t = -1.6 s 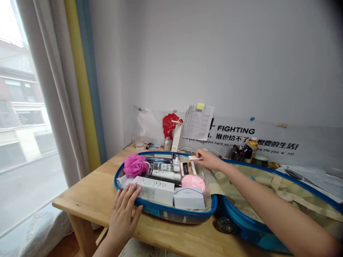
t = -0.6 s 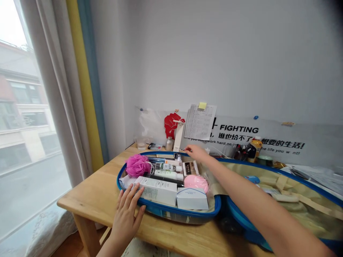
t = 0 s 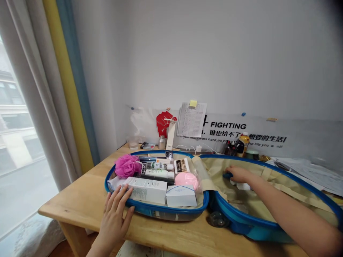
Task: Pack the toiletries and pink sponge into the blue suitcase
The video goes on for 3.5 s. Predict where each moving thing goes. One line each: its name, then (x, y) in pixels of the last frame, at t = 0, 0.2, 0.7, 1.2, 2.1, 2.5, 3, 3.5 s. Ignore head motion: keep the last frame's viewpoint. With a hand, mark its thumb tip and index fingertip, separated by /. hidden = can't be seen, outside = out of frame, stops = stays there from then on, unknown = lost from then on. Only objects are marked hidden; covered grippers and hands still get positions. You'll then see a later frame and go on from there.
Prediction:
small blue bottle: (229, 175) (227, 176) (234, 171) (182, 156) (155, 170) stops
small white bottle: (243, 186) (243, 186) (243, 186) hidden hidden (235, 182) (232, 182) hidden
right hand: (225, 175)/(225, 173) (222, 175)/(223, 174) (227, 164)/(229, 165) (191, 154)/(191, 153) (183, 153)/(181, 154) (229, 176)/(232, 178) (229, 180)/(230, 179) unknown

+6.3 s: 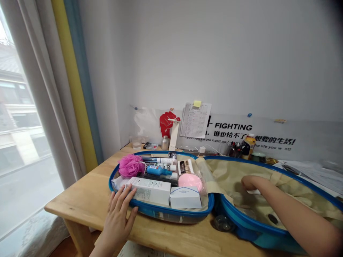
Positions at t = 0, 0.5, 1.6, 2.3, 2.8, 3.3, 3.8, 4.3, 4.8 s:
toothpaste tube: (253, 191) (254, 164) (179, 170) (181, 176) stops
cream bottle with dark cap: (275, 219) (275, 219) (275, 219) (275, 219) (275, 219) (288, 221) (270, 203) (205, 170) (191, 176)
right hand: (235, 169)/(237, 168) (244, 160)/(248, 160) (179, 158)/(180, 156) (181, 165)/(178, 156) (208, 154)/(208, 151) (271, 177)/(275, 181) (277, 209)/(269, 206) (198, 161)/(198, 158) (187, 171)/(189, 165)

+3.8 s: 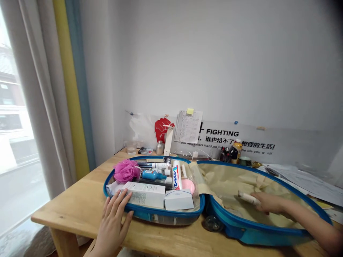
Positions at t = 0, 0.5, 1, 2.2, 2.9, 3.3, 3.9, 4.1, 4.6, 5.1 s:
blue suitcase: (207, 196) (207, 196) (207, 196) (196, 194) (162, 190) stops
cream bottle with dark cap: (250, 199) (195, 171) (184, 179) (136, 171) stops
left hand: (129, 210)/(131, 193) (128, 210)/(130, 193) (129, 209)/(130, 193) (132, 209)/(132, 203) (82, 200)/(84, 192) (92, 188)/(93, 184) (116, 198)/(125, 181) (113, 197)/(124, 181) (114, 194)/(123, 179) (123, 186)/(125, 180)
right hand: (259, 207)/(252, 204) (191, 164)/(190, 162) (181, 174)/(182, 169) (246, 231)/(252, 230) (187, 220)/(187, 219) (207, 231)/(202, 214) (242, 222)/(233, 205) (242, 222)/(234, 206) (242, 216)/(235, 205) (180, 212)/(176, 204)

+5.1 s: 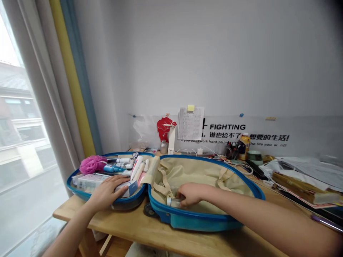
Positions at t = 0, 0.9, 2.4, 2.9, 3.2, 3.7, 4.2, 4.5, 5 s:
clear bottle with white cap: (175, 202) (153, 167) (141, 174) stops
thin pale stick: hidden hidden (176, 196) (179, 183) (136, 172) hidden hidden hidden hidden
left hand: (127, 185)/(129, 179) (111, 193)/(120, 184) (111, 194)/(119, 185) (111, 194)/(120, 185) (111, 194)/(120, 185) (111, 194)/(120, 185) (115, 192)/(123, 183) (125, 193)/(129, 182) (118, 198)/(127, 182)
right hand: (182, 209)/(179, 201) (160, 169)/(155, 164) (178, 203)/(176, 201) (182, 183)/(184, 185) (139, 176)/(141, 172) (168, 179)/(166, 179) unknown

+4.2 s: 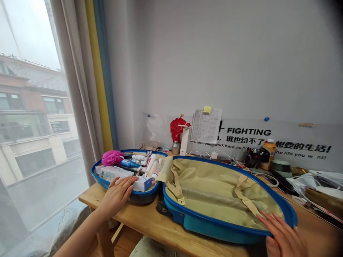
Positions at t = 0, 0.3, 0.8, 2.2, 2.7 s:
small white box with blue curve: (142, 184) (142, 184) (141, 183) (241, 215) (242, 215)
left hand: (132, 186)/(138, 178) (140, 188)/(144, 178) (135, 192)/(142, 178) (234, 222)/(225, 206) (234, 212)/(227, 202)

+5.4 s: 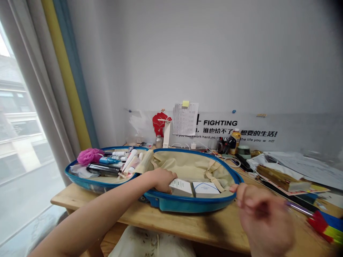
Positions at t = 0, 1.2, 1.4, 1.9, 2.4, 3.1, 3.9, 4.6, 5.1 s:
toothpaste tube: (129, 161) (129, 161) (129, 161) (129, 161) (129, 161) (129, 161) (129, 161) (126, 157) (129, 153)
long black case: (103, 170) (103, 170) (103, 170) (107, 170) (132, 178) (181, 192) (184, 195) (180, 194) (180, 194)
left hand: (170, 193)/(176, 180) (169, 168)/(171, 161) (140, 156)/(144, 156) (100, 174)/(109, 165) unknown
right hand: (259, 198)/(237, 202) (225, 203)/(218, 195) stops

